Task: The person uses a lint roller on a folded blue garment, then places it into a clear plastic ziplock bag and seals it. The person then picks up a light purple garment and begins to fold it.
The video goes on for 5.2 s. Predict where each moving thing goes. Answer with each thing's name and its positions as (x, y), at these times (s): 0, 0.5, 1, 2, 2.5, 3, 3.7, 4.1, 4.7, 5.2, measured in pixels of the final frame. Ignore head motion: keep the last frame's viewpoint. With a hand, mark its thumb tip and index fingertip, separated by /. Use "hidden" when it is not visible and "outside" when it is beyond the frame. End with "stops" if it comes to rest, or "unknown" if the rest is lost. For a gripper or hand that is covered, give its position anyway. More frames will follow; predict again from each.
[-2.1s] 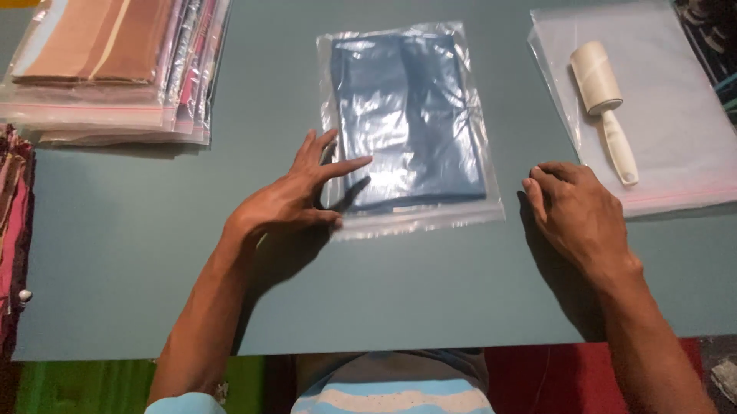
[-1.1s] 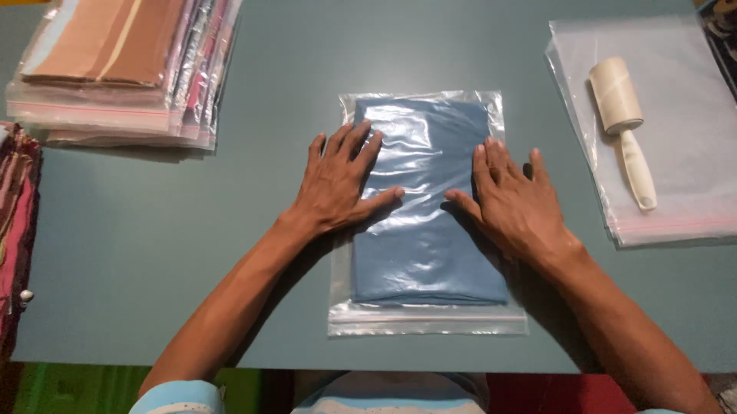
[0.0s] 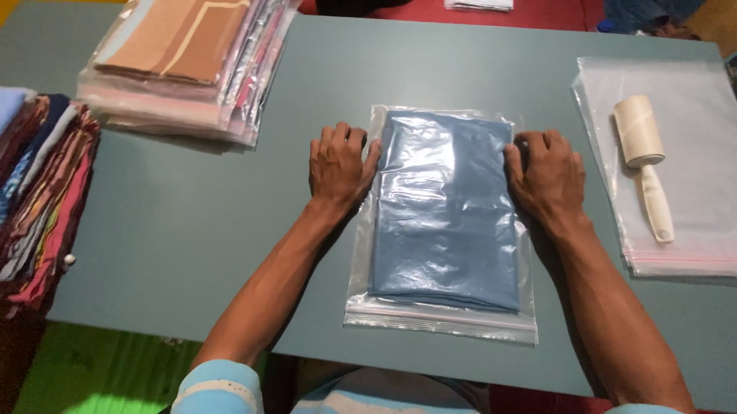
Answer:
clear ziplock bag with folded blue garment: (443, 215) (439, 227) (408, 236) (185, 75) (158, 39) (162, 35) (175, 76) stops
light purple garment with zigzag edges: (9, 106) (9, 106) (9, 106) (9, 106) (9, 106) (9, 106) (9, 106) (9, 106) outside outside
left hand: (379, 146)/(362, 142) (381, 200)/(367, 198) (361, 221)/(356, 206) (155, 41)/(126, 19) (204, 89)/(203, 65) (232, 83)/(214, 49) (247, 145)/(232, 103) (18, 208)/outside outside outside
right hand: (506, 148)/(520, 142) (488, 230)/(517, 214) (469, 223)/(474, 186) (248, 71)/(280, 30) (366, 242)/(359, 201) (381, 237)/(371, 206) (378, 238)/(371, 213) (334, 261)/(324, 257) (325, 259)/(317, 259) (329, 257)/(321, 266)

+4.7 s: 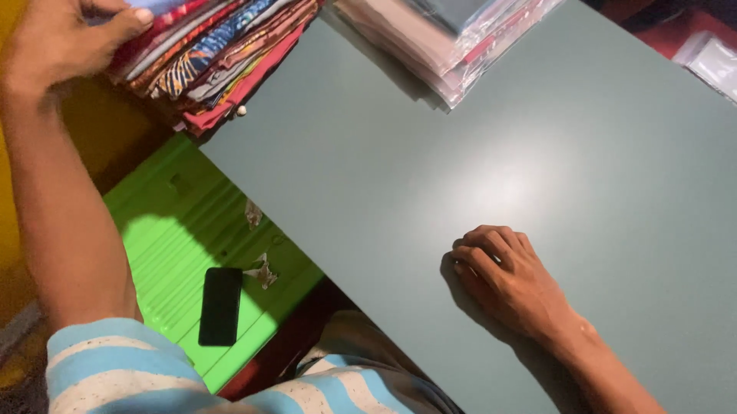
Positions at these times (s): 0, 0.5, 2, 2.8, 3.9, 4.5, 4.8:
light purple garment with zigzag edges: (155, 7) outside (648, 239) (621, 344) (623, 345) (603, 337) (609, 335)
left hand: (143, 15)/(135, 22) outside (604, 201)/(608, 217) (516, 311)/(551, 280) (546, 305)/(543, 280) (553, 249)/(548, 238) (598, 203)/(620, 187)
right hand: (466, 264)/(460, 259) (479, 268)/(469, 273) (693, 362)/(726, 334) (623, 375)/(612, 330) (668, 321)/(670, 283) (718, 307)/(722, 299) (727, 304)/(726, 301)

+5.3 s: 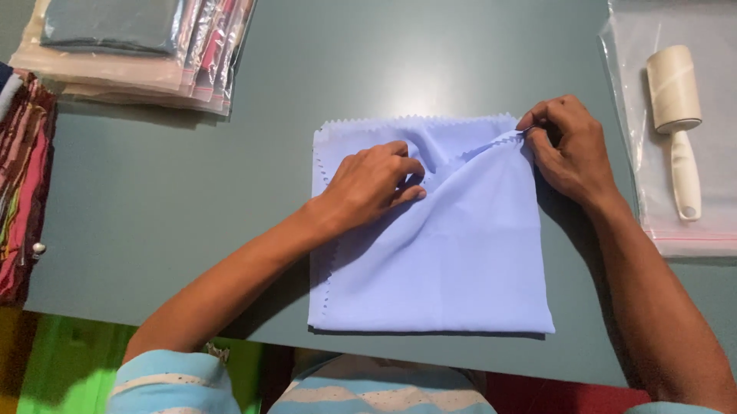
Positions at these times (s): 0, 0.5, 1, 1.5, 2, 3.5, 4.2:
left hand: (421, 191)/(415, 181) (416, 140)/(412, 138) (395, 168)/(387, 162) (412, 139)/(409, 127) (384, 153)/(382, 143) (395, 188)/(417, 161) (410, 276)/(409, 273)
right hand: (538, 131)/(522, 129) (530, 128)/(523, 126) (525, 126)/(521, 126) (497, 144)/(500, 128) (507, 125)/(513, 114) (516, 234)/(501, 221) (559, 282)/(532, 265)

